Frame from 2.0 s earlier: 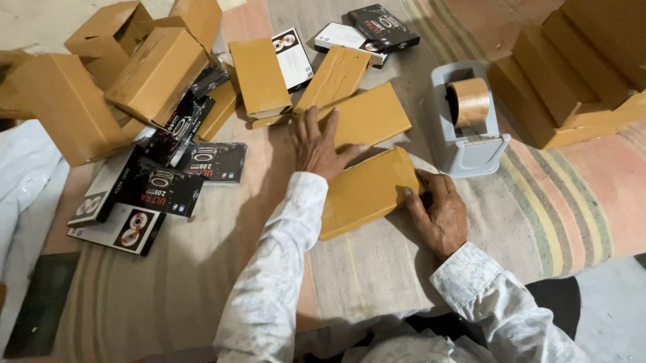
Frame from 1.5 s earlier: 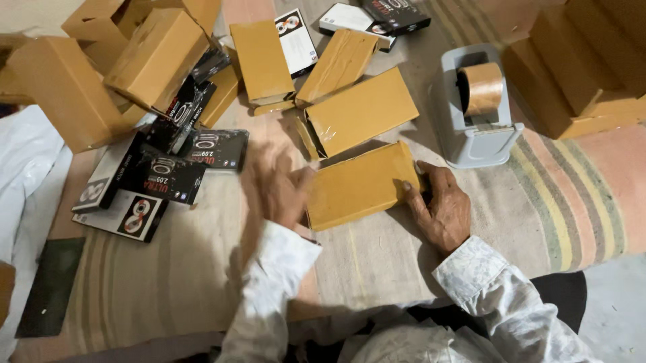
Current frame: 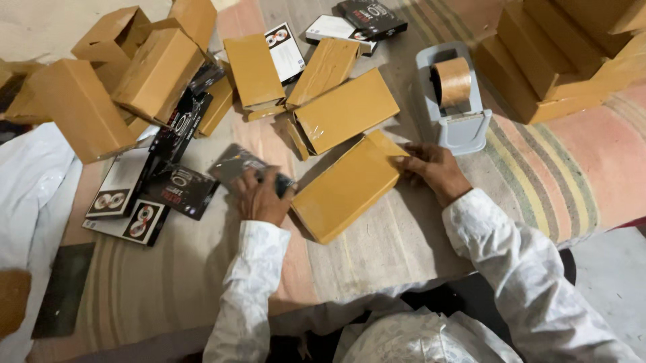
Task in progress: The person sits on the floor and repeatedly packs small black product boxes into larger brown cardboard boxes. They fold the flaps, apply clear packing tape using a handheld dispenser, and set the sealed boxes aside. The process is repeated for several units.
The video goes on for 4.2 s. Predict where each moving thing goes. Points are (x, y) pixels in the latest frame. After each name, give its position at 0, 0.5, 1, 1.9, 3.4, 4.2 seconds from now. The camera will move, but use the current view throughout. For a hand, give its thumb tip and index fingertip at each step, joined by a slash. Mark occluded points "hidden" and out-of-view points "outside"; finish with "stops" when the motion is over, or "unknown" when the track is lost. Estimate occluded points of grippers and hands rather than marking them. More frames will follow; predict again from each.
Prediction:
flat brown cardboard box: (346, 188) (354, 202) (346, 215) (324, 210) (323, 205) (395, 196)
black Ultra product box: (250, 173) (270, 175) (268, 152) (449, 194) (465, 210) (443, 180)
left hand: (291, 193)/(275, 173) (269, 195)/(293, 155) (290, 172)/(254, 123) (384, 235)/(380, 198) (377, 193)/(373, 175) (402, 126)/(394, 133)
right hand: (403, 159)/(405, 149) (424, 182)/(426, 165) (410, 160)/(400, 163) (480, 201)/(483, 196) (481, 225)/(491, 220) (436, 205)/(462, 156)

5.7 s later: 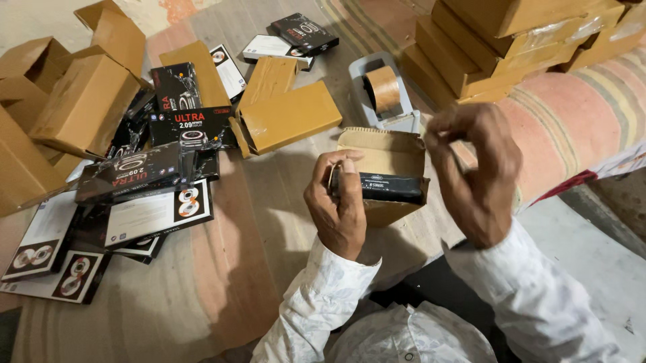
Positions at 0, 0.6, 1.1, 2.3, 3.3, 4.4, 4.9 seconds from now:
flat brown cardboard box: (382, 187) (369, 194) (354, 181) (357, 187) (362, 179) (324, 188) (311, 194)
black Ultra product box: (386, 188) (365, 177) (354, 178) hidden hidden hidden hidden
left hand: (346, 160)/(356, 156) (312, 171)/(343, 161) (318, 161)/(316, 158) (323, 163)/(331, 157) (372, 190)/(338, 152) (370, 202)/(364, 156) (370, 198)/(370, 161)
right hand: (424, 144)/(433, 134) (383, 186)/(369, 161) (366, 192)/(389, 161) (379, 151)/(375, 146) (392, 178)/(380, 158) (414, 106)/(424, 99) (382, 106)/(398, 88)

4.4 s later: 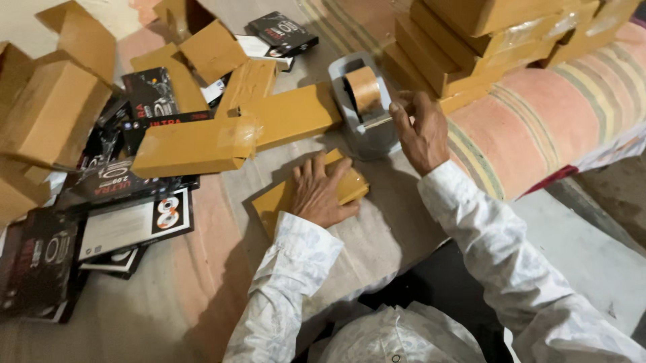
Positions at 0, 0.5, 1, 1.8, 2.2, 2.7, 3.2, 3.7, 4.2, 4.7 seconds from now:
flat brown cardboard box: (308, 194) (295, 199) (295, 199) (298, 200) (300, 204) (296, 231) (295, 236) (303, 212) (310, 188) (299, 194)
strip of clear tape: hidden (360, 108) (365, 113) (372, 142) (374, 159) (347, 201) (341, 221) (326, 199) (304, 162) (285, 181)
left hand: (355, 205)/(347, 159) (356, 201)/(353, 162) (361, 196)/(356, 149) (359, 199)/(355, 157) (360, 205)/(356, 160) (356, 253)/(329, 170) (353, 257)/(326, 185) (353, 215)/(286, 165) (331, 185)/(271, 146) (300, 188)/(263, 179)
right hand: (394, 106)/(403, 97) (362, 106)/(378, 86) (372, 110)/(386, 97) (380, 139)/(390, 140) (384, 159)/(392, 148) (367, 212)/(342, 168) (348, 224)/(342, 160) (345, 238)/(345, 189) (340, 165)/(328, 136) (302, 176)/(324, 168)

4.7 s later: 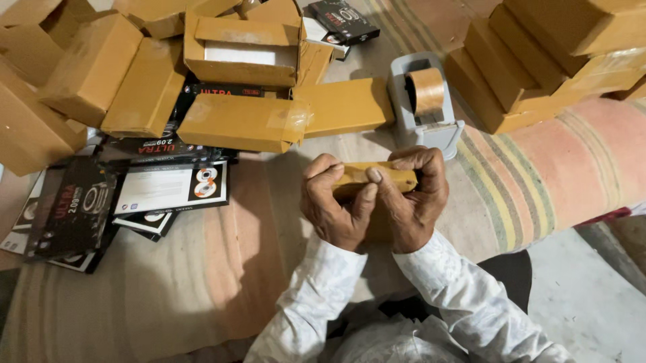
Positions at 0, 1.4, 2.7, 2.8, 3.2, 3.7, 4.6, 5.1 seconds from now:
flat brown cardboard box: (371, 190) (350, 204) (373, 204) (374, 203) (369, 204) (361, 210) outside hidden
deep brown cardboard box with top flaps: hidden hidden hidden hidden hidden (259, 58) (259, 58) (298, 158)
left hand: (379, 185)/(338, 167) (302, 179)/(283, 158) (367, 242)/(358, 181) (362, 231)/(357, 183) (352, 189)/(333, 180) (342, 191)/(336, 183) (319, 203)/(289, 194) (309, 190)/(300, 175)
right hand: (376, 172)/(401, 168) (355, 163)/(375, 175) (387, 242)/(390, 182) (388, 235)/(392, 181) (389, 182)/(407, 168) (370, 190)/(380, 179) (634, 146)/outside (502, 72)/(514, 36)

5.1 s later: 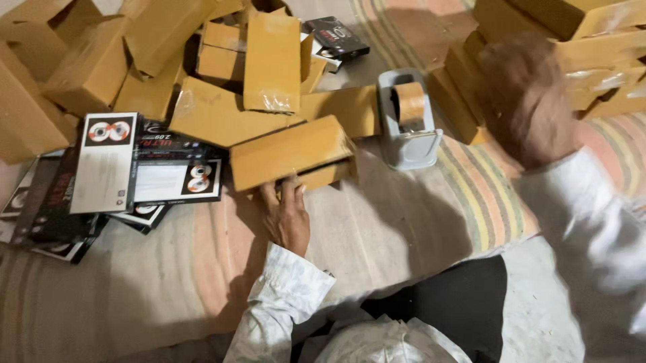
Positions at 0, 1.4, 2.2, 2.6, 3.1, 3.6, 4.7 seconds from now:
deep brown cardboard box with top flaps: (293, 156) (363, 200) (370, 215) (368, 216) (342, 192) (350, 186) (349, 183)
black Ultra product box with white back: (174, 182) (229, 147) (421, 188) (415, 189) (381, 171) (354, 182) (352, 183)
left hand: (302, 186)/(295, 171) (226, 162)/(215, 152) (353, 206)/(335, 164) (340, 191)/(321, 148) (310, 177)/(283, 163) (310, 175)/(291, 169) (306, 167)/(289, 166)
right hand: (474, 81)/(483, 51) (389, 223)/(381, 213) (420, 202)/(470, 180) (410, 202)/(465, 181) (404, 174)/(430, 145) (391, 178)/(398, 172) (365, 189)/(401, 183)

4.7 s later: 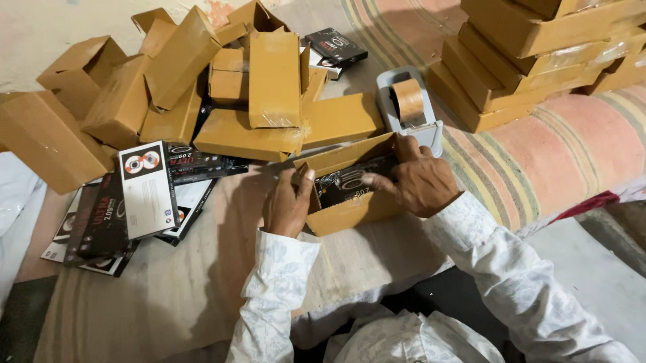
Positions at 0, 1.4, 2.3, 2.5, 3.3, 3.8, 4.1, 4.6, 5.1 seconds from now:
deep brown cardboard box with top flaps: (353, 185) (352, 192) (363, 169) (362, 169) (348, 170) (347, 170) (349, 166) (348, 166) (361, 181)
strip of clear tape: hidden hidden hidden hidden (409, 115) (418, 138) (418, 148) (413, 157) (424, 197)
left hand: (310, 173)/(296, 175) (350, 210)/(330, 186) (403, 214)/(363, 164) (393, 212)/(364, 160) (408, 201)/(407, 151) (399, 199)/(402, 162) (408, 200)/(401, 156) (409, 197)/(402, 155) (375, 161)/(364, 134)
right hand: (367, 187)/(403, 178) (382, 188)/(375, 166) (413, 206)/(418, 178) (438, 175)/(441, 162) (413, 111)/(431, 94) (431, 146)/(444, 131) (425, 144)/(430, 147) (416, 149)/(416, 158) (432, 195)/(432, 182)

